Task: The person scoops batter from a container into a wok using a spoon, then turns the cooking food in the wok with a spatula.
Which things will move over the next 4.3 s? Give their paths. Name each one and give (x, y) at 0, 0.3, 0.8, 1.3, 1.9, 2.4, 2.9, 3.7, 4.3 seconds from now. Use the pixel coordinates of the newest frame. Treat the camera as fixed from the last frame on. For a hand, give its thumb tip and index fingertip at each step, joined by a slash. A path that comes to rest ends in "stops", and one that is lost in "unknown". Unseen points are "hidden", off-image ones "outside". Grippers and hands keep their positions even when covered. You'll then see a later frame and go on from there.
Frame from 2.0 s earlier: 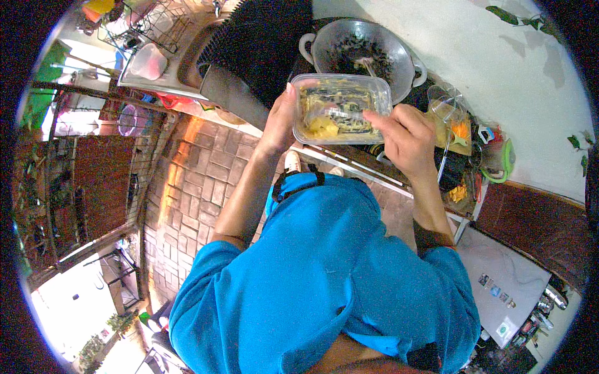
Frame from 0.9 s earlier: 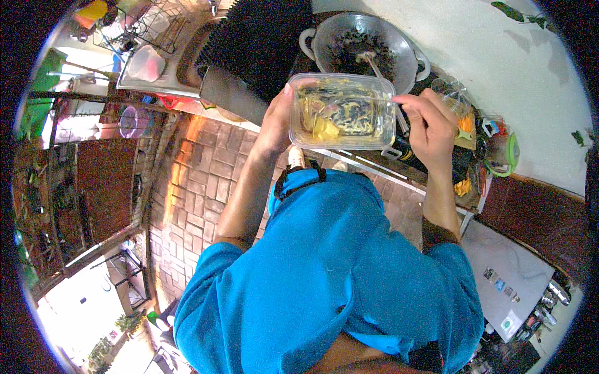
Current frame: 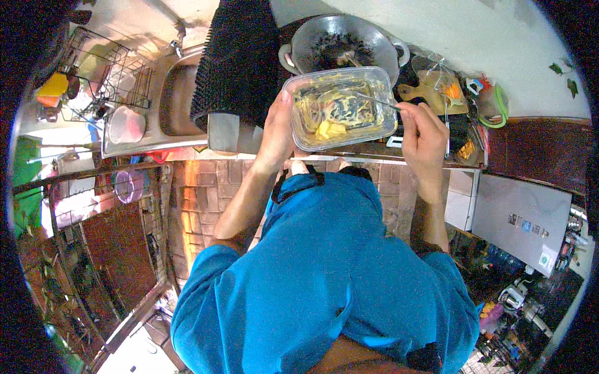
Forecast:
clear plastic batter container: (341, 108) (351, 115) (374, 128) (368, 137) (369, 137) (373, 133) (374, 131) (343, 98) (320, 108)
small metal spoon: (376, 100) (383, 105) (390, 116) (379, 132) (381, 121) (390, 139) (391, 117) (358, 124) (322, 158)
long metal spatula: (352, 62) (352, 62) (352, 62) (352, 62) (352, 62) (352, 62) (352, 62) (352, 62) (373, 77)
left hand: (285, 90)/(311, 84) (294, 94)/(321, 89) (321, 111)/(345, 104) (315, 125)/(338, 116) (314, 123)/(339, 114) (319, 116)/(344, 110) (320, 116)/(344, 109) (297, 115)/(315, 97) (271, 134)/(288, 109)
right hand: (404, 112)/(401, 106) (406, 120)/(401, 112) (417, 124)/(412, 115) (416, 127)/(405, 125) (422, 123)/(410, 120) (426, 125)/(414, 126) (420, 123)/(415, 119) (377, 162)/(372, 132) (408, 108)/(411, 95)

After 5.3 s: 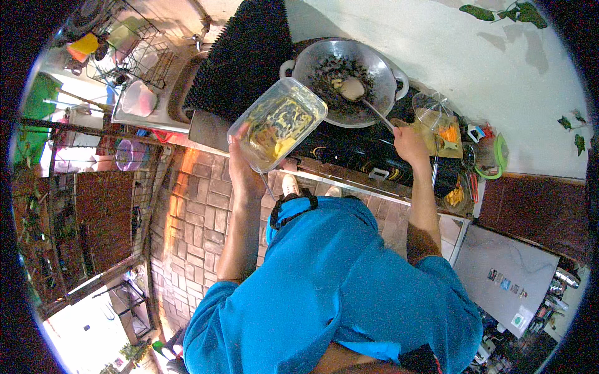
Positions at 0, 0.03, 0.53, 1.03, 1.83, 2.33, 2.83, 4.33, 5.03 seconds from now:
clear plastic batter container: (278, 124) (277, 124) (271, 131) (270, 131) (273, 134) (271, 133) (274, 130) (271, 130) (271, 135)
long metal spatula: (369, 106) (368, 105) (355, 98) (352, 104) (373, 97) (368, 95) (372, 92) (358, 99) (358, 98)
small yellow fritter: (336, 82) (335, 82) (320, 75) (317, 94) (333, 90) (333, 90) (333, 90) (316, 81) (313, 81)
left hand: (228, 138)/(250, 122) (228, 138)/(250, 122) (224, 144)/(245, 128) (224, 146)/(244, 129) (227, 148)/(247, 131) (227, 146)/(246, 131) (228, 143)/(249, 127) (224, 146)/(246, 130) (222, 150)/(245, 134)
right hand: (396, 128)/(400, 136) (394, 127)/(398, 135) (383, 120)/(386, 126) (386, 131)/(389, 127) (400, 130)/(403, 127) (395, 128)/(397, 125) (399, 123)/(402, 126) (386, 120)/(387, 127) (386, 120)/(386, 123)

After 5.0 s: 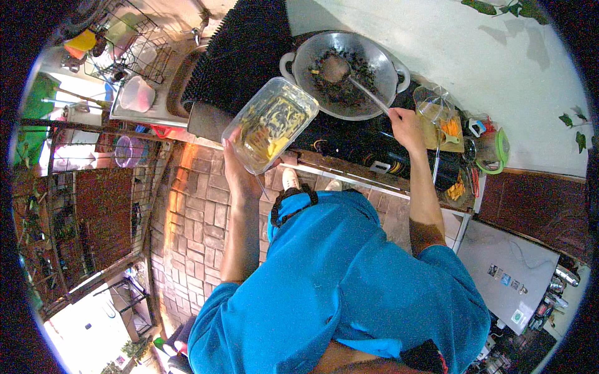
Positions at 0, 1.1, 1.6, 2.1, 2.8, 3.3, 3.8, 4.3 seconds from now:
small yellow fritter: (314, 71) (324, 77) (334, 78) stops

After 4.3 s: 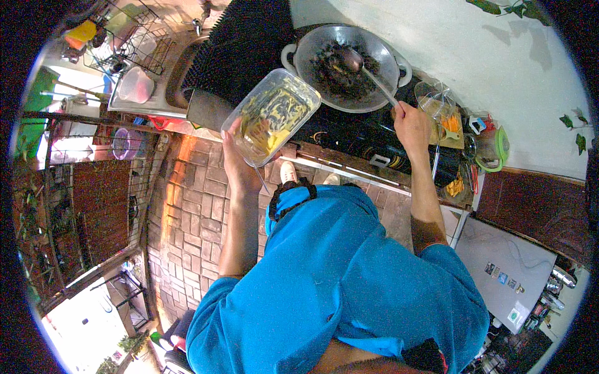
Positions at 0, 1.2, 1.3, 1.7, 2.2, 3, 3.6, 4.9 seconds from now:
long metal spatula: (373, 79) (369, 91) (369, 91) (387, 80) (384, 86) (386, 84) (375, 82) (377, 85)
right hand: (399, 105)/(400, 109) (394, 113)/(397, 122) (394, 113)/(397, 123) (411, 105)/(416, 116) (410, 109)/(413, 116) (404, 107)/(406, 116) (398, 110)/(400, 116) (393, 116)/(395, 118)

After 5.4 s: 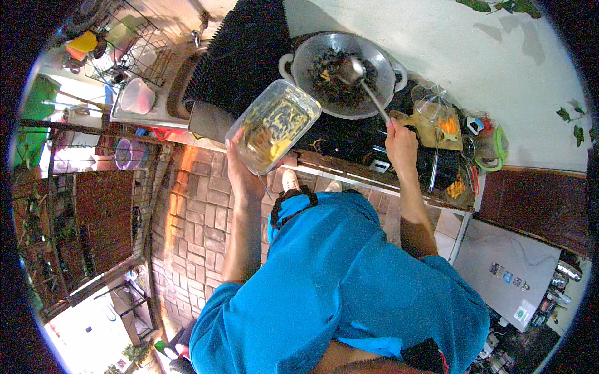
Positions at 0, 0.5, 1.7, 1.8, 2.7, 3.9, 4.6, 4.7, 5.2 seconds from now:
small yellow fritter: (325, 75) (325, 77) (337, 76) stops
right hand: (389, 124)/(391, 122) (385, 121)/(387, 119) (395, 118)/(396, 114) (393, 117)/(395, 114) (390, 116)/(392, 112) (403, 118)/(405, 117) (399, 118)/(401, 117) (399, 117)/(402, 114) (407, 117)/(407, 120)

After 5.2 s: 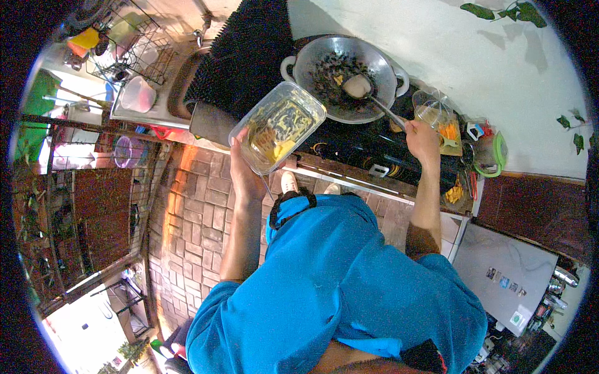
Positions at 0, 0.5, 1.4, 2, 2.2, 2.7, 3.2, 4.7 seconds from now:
clear plastic batter container: (278, 127) (276, 126) (277, 124) (275, 127) (275, 128) (271, 131) (272, 132) (277, 91)
small metal spoon: (263, 179) (262, 178) (262, 177) (262, 179) (261, 180) (258, 183) (257, 184) (250, 136)
long metal spatula: (379, 104) (373, 99) (376, 106) (360, 92) (358, 89) (353, 84) (353, 86) (360, 111)
small yellow fritter: (338, 79) (337, 78) (339, 78) (328, 64) (327, 61) (326, 56) (326, 60) hidden
left hand: (230, 140)/(250, 124) (228, 140)/(249, 124) (230, 138)/(250, 124) (227, 141)/(248, 125) (227, 141)/(249, 124) (225, 144)/(246, 128) (225, 147)/(246, 129) (233, 89)/(258, 83)
right hand: (407, 122)/(408, 125) (403, 118)/(404, 124) (409, 117)/(409, 126) (389, 109)/(388, 117) (386, 107)/(386, 116) (382, 103)/(382, 111) (381, 105)/(380, 112) (390, 149)/(389, 141)

